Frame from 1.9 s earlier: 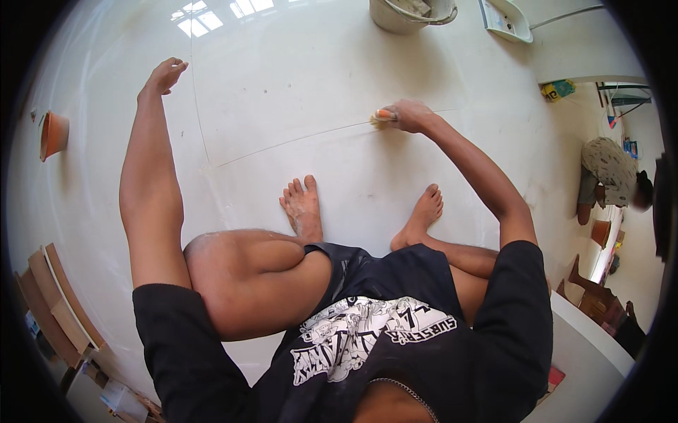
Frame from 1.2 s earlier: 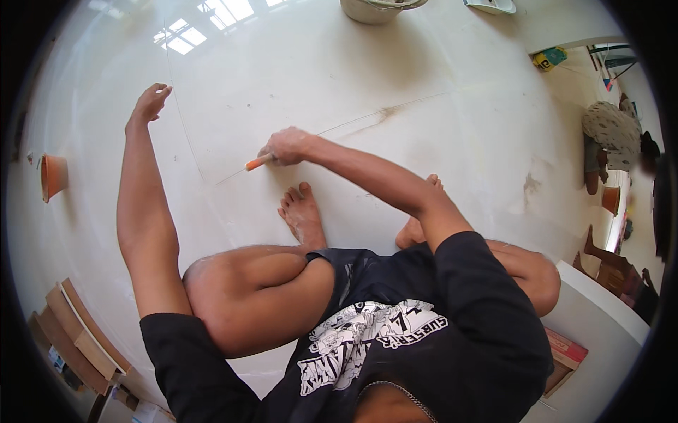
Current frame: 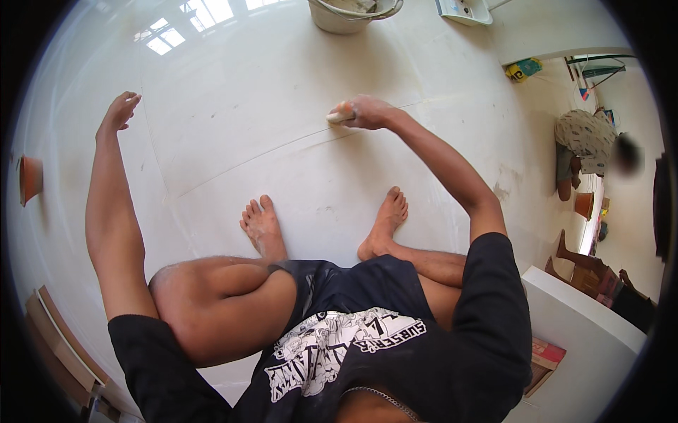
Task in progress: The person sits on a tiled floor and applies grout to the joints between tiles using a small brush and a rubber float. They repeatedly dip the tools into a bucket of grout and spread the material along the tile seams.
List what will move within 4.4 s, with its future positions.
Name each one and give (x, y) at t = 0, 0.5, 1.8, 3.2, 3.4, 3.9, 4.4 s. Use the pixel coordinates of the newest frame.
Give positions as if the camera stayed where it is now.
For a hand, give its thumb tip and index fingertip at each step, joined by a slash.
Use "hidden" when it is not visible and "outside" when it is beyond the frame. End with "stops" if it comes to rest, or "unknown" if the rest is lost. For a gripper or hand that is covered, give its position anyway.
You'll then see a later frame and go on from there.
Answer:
paintbrush with orange-tipped handle: (338, 116) (374, 112) (382, 109) (339, 108) (266, 136) (283, 133) (386, 101)
left hand: (137, 96)/(134, 97) (130, 103)/(127, 105) (126, 103)/(123, 104) (108, 112)/(107, 112) (112, 108)/(110, 109) (123, 105)/(120, 105) (117, 108)/(115, 109)
right hand: (345, 123)/(333, 113) (377, 117)/(368, 110) (382, 116)/(379, 108) (339, 119)/(334, 108) (266, 150)/(258, 140) (289, 139)/(281, 135) (385, 111)/(387, 103)

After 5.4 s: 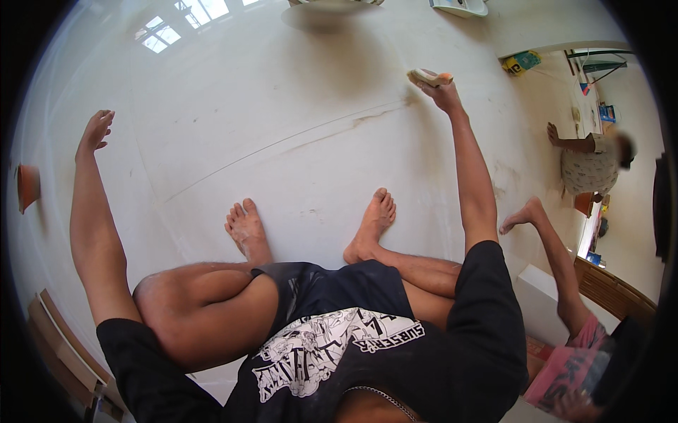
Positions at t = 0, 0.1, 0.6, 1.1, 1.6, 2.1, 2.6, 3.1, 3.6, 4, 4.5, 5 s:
paintbrush with orange-tipped handle: (427, 77) (421, 82) (398, 137) (398, 98) (360, 175) (367, 77) (328, 195) (352, 137) (390, 105) (333, 175) (316, 81) (298, 221)
left hand: (112, 111)/(110, 112) (112, 110)/(111, 111) (114, 102)/(112, 102) (114, 104)/(112, 105) (113, 105)/(111, 106) (119, 101)/(117, 102) (120, 96)/(118, 97) (122, 98)/(120, 99) (111, 105)/(109, 105) (113, 102)/(111, 102) (121, 94)/(119, 94) (131, 90)/(129, 92)
right hand: (417, 82)/(417, 73) (415, 84)/(415, 73) (400, 141)/(388, 125) (395, 101)/(387, 87) (362, 174)/(346, 163) (366, 82)/(367, 67) (333, 188)/(312, 183) (354, 140)/(344, 122) (387, 110)/(383, 91) (338, 175)/(325, 158) (313, 88)/(312, 74) (299, 217)/(281, 210)

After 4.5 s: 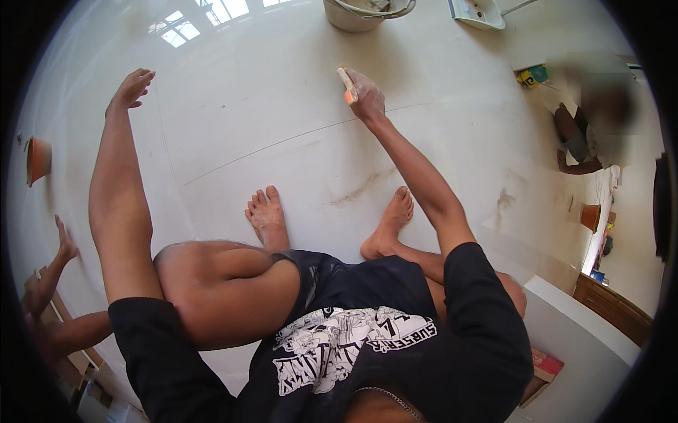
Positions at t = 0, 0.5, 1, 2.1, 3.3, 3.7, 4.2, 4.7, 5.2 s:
paintbrush with orange-tipped handle: (347, 84) (321, 218) (308, 97) (260, 153) (255, 154) (241, 233) (278, 116) (246, 227) (255, 133)
left hand: (152, 73)/(149, 74) (163, 71)/(159, 74) (177, 66)/(173, 66) (168, 102)/(164, 104) (166, 110)/(164, 112) (164, 111)/(160, 112) (161, 116)/(159, 119) (162, 113)/(168, 118) (163, 112)/(160, 115)
right hand: (345, 90)/(344, 76) (321, 214)/(304, 206) (311, 98)/(309, 85) (263, 150)/(258, 140) (259, 151)/(252, 139) (243, 230)/(234, 225) (281, 116)/(277, 104) (250, 232)/(237, 226) (262, 134)/(252, 124)

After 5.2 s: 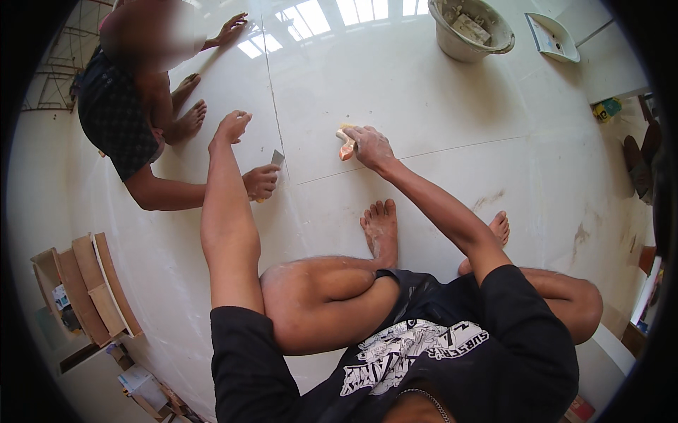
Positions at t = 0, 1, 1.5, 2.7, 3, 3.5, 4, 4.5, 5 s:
paintbrush with orange-tipped handle: (346, 142) (404, 121) (444, 174) (455, 167) (450, 208) (430, 174) (423, 160) (439, 168) (447, 179)
left hand: (250, 113)/(246, 115) (257, 103)/(256, 109) (250, 105)/(250, 109) (250, 102)/(246, 103) (253, 99)/(249, 99) (256, 106)/(250, 105) (250, 111)/(248, 115) (257, 106)/(252, 106) (254, 98)/(247, 97)
right hand: (353, 143)/(344, 132) (404, 127)/(391, 120) (444, 180)/(433, 172) (463, 169)/(447, 160) (454, 213)/(438, 208) (437, 178)/(423, 173) (432, 163)/(417, 160) (448, 176)/(431, 166) (449, 188)/(438, 179)

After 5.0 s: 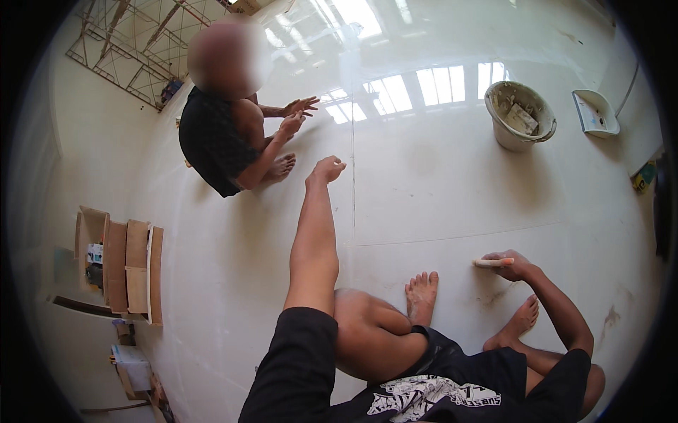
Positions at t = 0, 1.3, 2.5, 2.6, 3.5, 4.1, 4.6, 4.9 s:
paintbrush with orange-tipped handle: (492, 262) (524, 249) (550, 252) (546, 255) (510, 294) (502, 294) (486, 254) (462, 288)
left hand: (344, 166)/(337, 163) (361, 144)/(355, 143) (359, 139)/(354, 139) (358, 140)/(353, 140) (354, 142)/(349, 142) (353, 142)/(347, 144) (361, 136)/(355, 137) (359, 139)/(354, 139)
right hand: (492, 270)/(483, 261) (509, 256)/(501, 244) (538, 259)/(536, 242) (535, 264)/(533, 246) (506, 305)/(506, 286) (501, 304)/(496, 288) (480, 255)/(473, 240) (463, 291)/(455, 281)

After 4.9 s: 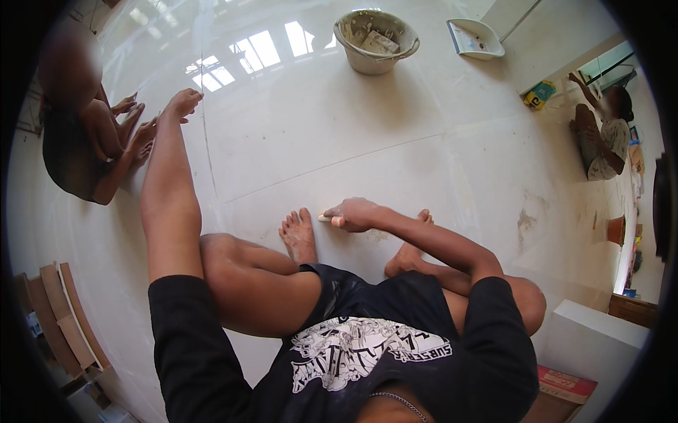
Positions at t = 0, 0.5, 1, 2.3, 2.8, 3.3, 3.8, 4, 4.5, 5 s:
paintbrush with orange-tipped handle: (331, 219) (351, 198) (340, 205) (450, 226) (436, 180) stops
grey grout bucket: (375, 41) (375, 41) (375, 41) (375, 41) (376, 35) (363, 81) (362, 97) (363, 98) (361, 99) (358, 94)
grout-covered rubber float: (379, 44) (379, 44) (379, 44) (379, 44) (379, 44) (376, 93) (358, 107) (351, 106) (362, 100) (375, 91)
left hand: (203, 94)/(199, 96) (204, 94)/(200, 96) (209, 90)/(202, 89) (240, 94)/(235, 96) (360, 36)/(334, 37) (335, 99)/(316, 81) (334, 122)/(312, 102) (334, 121)/(315, 103) (330, 118)/(324, 113) (329, 113)/(327, 109)
right hand: (341, 223)/(330, 215) (353, 204)/(351, 199) (353, 201)/(349, 191) (459, 228)/(458, 226) (425, 124)/(424, 121) (386, 90)/(388, 80) (363, 114)/(365, 107) (367, 113)/(362, 109) (378, 106)/(367, 99) (386, 95)/(382, 83)

